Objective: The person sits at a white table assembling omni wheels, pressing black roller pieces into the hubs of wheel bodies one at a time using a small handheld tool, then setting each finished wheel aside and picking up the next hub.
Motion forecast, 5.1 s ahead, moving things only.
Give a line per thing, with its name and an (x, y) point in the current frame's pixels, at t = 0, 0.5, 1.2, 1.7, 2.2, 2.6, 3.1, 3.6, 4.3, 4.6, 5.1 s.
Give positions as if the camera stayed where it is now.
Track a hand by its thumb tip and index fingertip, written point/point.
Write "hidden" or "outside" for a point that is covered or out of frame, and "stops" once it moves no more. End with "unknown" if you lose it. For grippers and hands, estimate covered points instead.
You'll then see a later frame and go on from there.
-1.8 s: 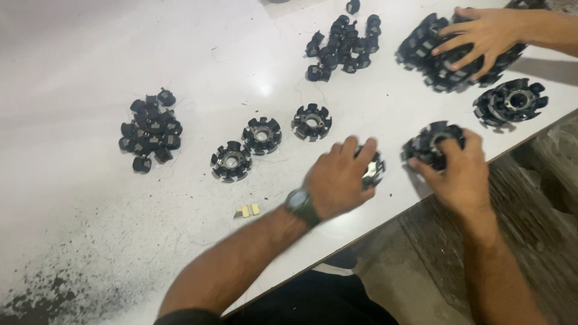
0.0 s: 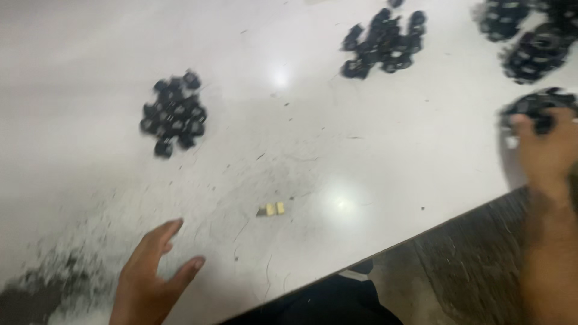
small blade with taped handle: (272, 209) (278, 197) outside (264, 246) (276, 236) (282, 239) (293, 224) (290, 232) (307, 230) (308, 223) (325, 204)
bunch of small black roller pieces: hidden outside outside outside outside outside outside (115, 199) (233, 227) (234, 209) (193, 175)
left hand: (204, 252)/(178, 217) (277, 203)/(272, 185) outside (230, 262)/(222, 240) outside outside (2, 219)/outside (143, 193)/(129, 174) (230, 269)/(212, 250) (268, 235)/(257, 196) (274, 237)/(263, 191)
right hand: (497, 120)/(527, 115) (358, 164)/(374, 124) outside (280, 241)/(271, 227) (290, 237)/(287, 222) (295, 240)/(293, 225) (305, 226)/(303, 210) (300, 241)/(302, 225) (310, 235)/(316, 225) (314, 228)/(317, 215) (329, 210)/(336, 199)

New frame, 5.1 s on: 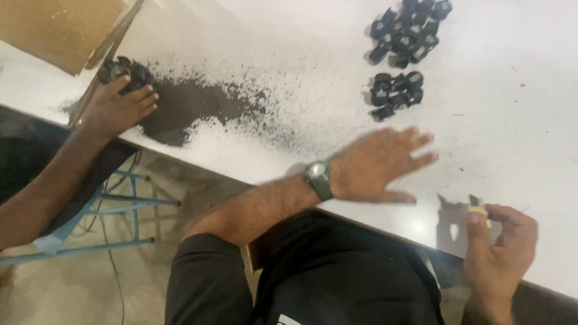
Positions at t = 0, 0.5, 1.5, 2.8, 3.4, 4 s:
small blade with taped handle: (478, 209) (469, 205) (445, 215) (410, 233) stops
black wheel hub with metal centre: (125, 74) (125, 74) (326, 145) (387, 214) (391, 214) (391, 214)
left hand: (409, 198)/(427, 155) (290, 181)/(289, 147) (338, 177)/(362, 106) (387, 216)/(390, 208) stops
right hand: (475, 217)/(491, 213) (470, 212)/(487, 208) (444, 223)/(459, 213) (402, 230)/(413, 220) (404, 229)/(414, 220) (405, 225)/(411, 219)

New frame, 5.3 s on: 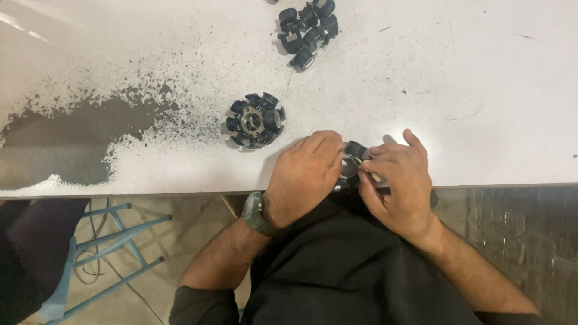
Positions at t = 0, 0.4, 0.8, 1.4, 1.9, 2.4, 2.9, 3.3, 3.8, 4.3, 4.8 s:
small blade with taped handle: (372, 175) (369, 175) (371, 177) (400, 151) (407, 155) (376, 164) (373, 174) (373, 176) (372, 176) (371, 175) (378, 167)
black wheel hub with metal centre: (348, 166) (343, 167) (340, 167) (366, 151) (448, 93) stops
black wheel hub with metal centre: (254, 121) (254, 121) (254, 121) (245, 114) (335, 159) (342, 162) (351, 162) stops
left hand: (341, 156)/(341, 142) (340, 160)/(339, 148) (335, 166)/(335, 156) (307, 159)/(304, 123) (348, 184)/(332, 120) (330, 153)/(321, 148) (350, 163)/(343, 155) (344, 162)/(342, 153) (350, 165)/(346, 158) (345, 161)/(341, 156) (345, 160)/(337, 146)
right hand: (362, 169)/(366, 161) (361, 171)/(364, 163) (362, 171)/(365, 167) (388, 143)/(393, 137) (405, 156)/(418, 150) (368, 162)/(372, 153) (368, 172)/(374, 163) (365, 171)/(371, 163) (365, 170)/(369, 163) (364, 170)/(367, 163) (370, 162)/(375, 156)

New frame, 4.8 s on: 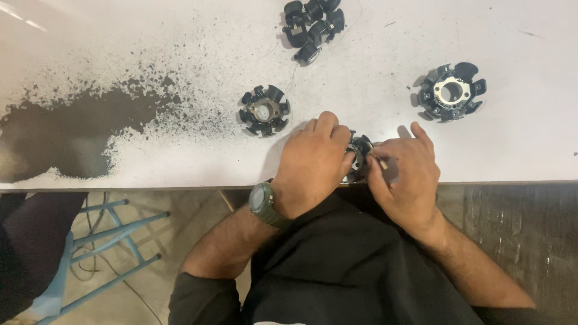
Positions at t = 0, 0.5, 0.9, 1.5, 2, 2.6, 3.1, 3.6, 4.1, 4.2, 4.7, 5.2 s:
small blade with taped handle: (381, 162) (379, 160) (377, 158) (375, 170) (374, 170) (457, 122) (367, 153) (367, 151) (366, 153) (366, 156) (362, 162) (362, 159)
black wheel hub with metal centre: (353, 158) (360, 156) (363, 156) (361, 155) (358, 155) (434, 126) (441, 126) stops
black wheel hub with metal centre: (264, 111) (264, 111) (264, 111) (264, 111) (264, 111) (287, 117) (337, 151) (336, 152) (334, 152) (339, 151) stops
left hand: (348, 156)/(341, 142) (345, 150)/(349, 136) (343, 159)/(348, 147) (347, 152)/(347, 142) (343, 163)/(343, 150) (314, 132)/(272, 69) (340, 150)/(329, 146) (341, 153)/(332, 150) (321, 170)/(318, 150) (338, 163)/(336, 143) (336, 152)/(333, 143) (340, 150)/(334, 147)
right hand: (373, 158)/(379, 151) (369, 157)/(375, 151) (366, 159)/(371, 149) (364, 167)/(370, 159) (364, 165)/(369, 158) (454, 129)/(460, 126) (364, 156)/(369, 146) (358, 153)/(361, 141) (360, 154)/(364, 144) (360, 159)/(366, 148) (356, 160)/(358, 151) (358, 160)/(360, 150)

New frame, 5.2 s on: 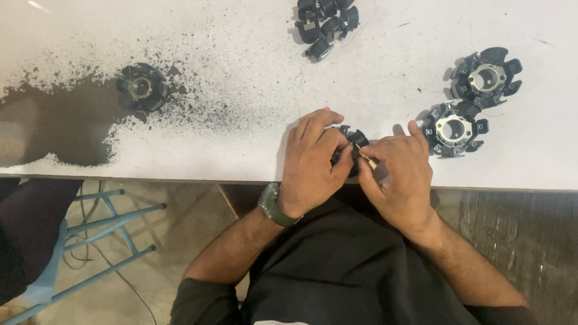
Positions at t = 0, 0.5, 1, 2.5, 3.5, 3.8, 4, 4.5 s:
small blade with taped handle: (368, 161) (367, 161) (375, 152) (370, 156) (451, 120) (474, 114) (483, 105) (394, 146)
black wheel hub with metal centre: (348, 150) (348, 150) (344, 152) (351, 154) (429, 125) (448, 120) (458, 110) (470, 109)
black wheel hub with metal centre: (142, 88) (142, 88) (142, 88) (142, 88) (144, 81) (222, 115) (286, 130) (336, 144)
left hand: (346, 151)/(341, 147) (342, 149)/(341, 141) (339, 152)/(332, 135) (339, 144)/(340, 135) (185, 69)/(98, 45) (245, 142)/(183, 64) (308, 160)/(297, 82) (338, 157)/(344, 137)
right hand: (364, 161)/(367, 151) (364, 158)/(365, 152) (370, 152)/(375, 143) (363, 155)/(365, 147) (450, 133)/(457, 128) (474, 134)/(480, 128) (483, 122)/(490, 117) (393, 150)/(406, 140)

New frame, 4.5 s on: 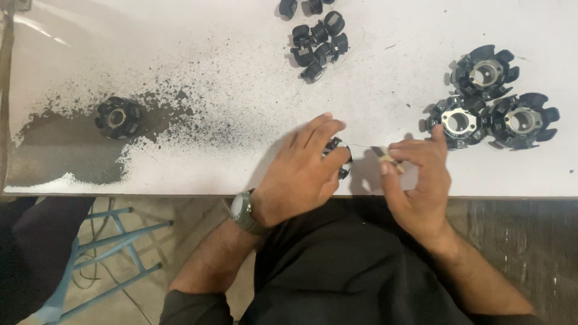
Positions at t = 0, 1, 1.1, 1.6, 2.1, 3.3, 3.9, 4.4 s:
small blade with taped handle: (387, 159) (363, 187) (361, 186) (362, 183) (361, 182) (362, 182) (360, 183) (353, 172)
black wheel hub with metal centre: (331, 159) (337, 172) stops
left hand: (335, 170)/(339, 152) (337, 175)/(333, 167) (336, 176)/(334, 168) (337, 173)/(333, 170) (335, 171)/(331, 166) (329, 168)/(327, 157) (327, 174)/(327, 164) (331, 176)/(330, 168)
right hand: (387, 163)/(398, 153) (356, 182)/(357, 174) (355, 182)/(357, 174) (357, 182)/(358, 174) (358, 181)/(356, 174) (352, 176)/(354, 170) stops

